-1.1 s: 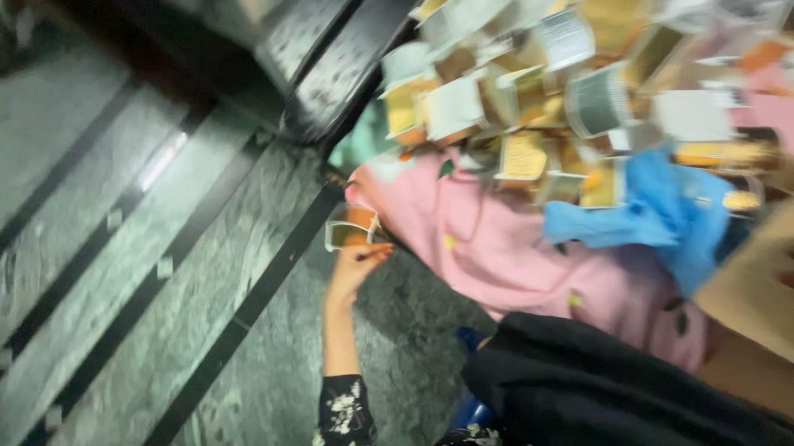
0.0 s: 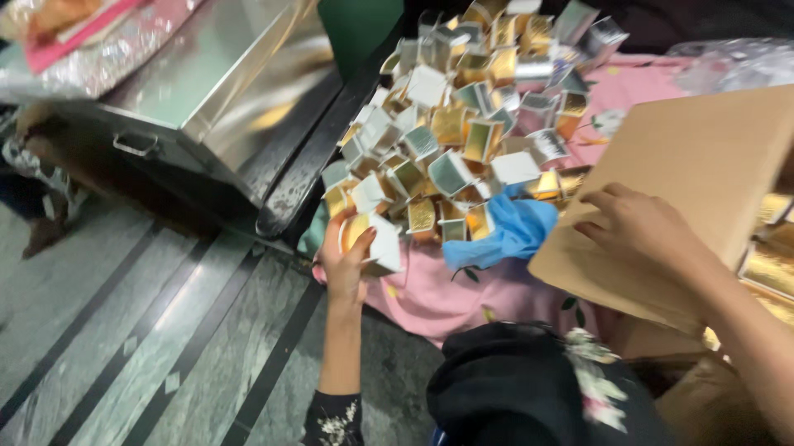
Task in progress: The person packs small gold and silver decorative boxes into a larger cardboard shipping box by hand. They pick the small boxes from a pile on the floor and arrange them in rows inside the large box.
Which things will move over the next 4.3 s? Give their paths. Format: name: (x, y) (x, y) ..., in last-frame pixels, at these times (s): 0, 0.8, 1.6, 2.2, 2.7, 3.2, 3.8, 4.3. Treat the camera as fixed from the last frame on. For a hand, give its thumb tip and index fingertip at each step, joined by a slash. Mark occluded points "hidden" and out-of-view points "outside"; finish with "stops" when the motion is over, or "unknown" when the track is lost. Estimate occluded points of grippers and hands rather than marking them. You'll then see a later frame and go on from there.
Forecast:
small gold decorative box: (370, 242) outside outside outside (775, 254) outside outside outside
left hand: (374, 235)/(354, 211) outside (768, 263)/outside (754, 272)/(759, 255) (762, 247)/(748, 196) (780, 249)/(766, 218) (786, 247)/(779, 246) outside
right hand: (583, 234)/(593, 212) outside outside outside outside outside outside outside

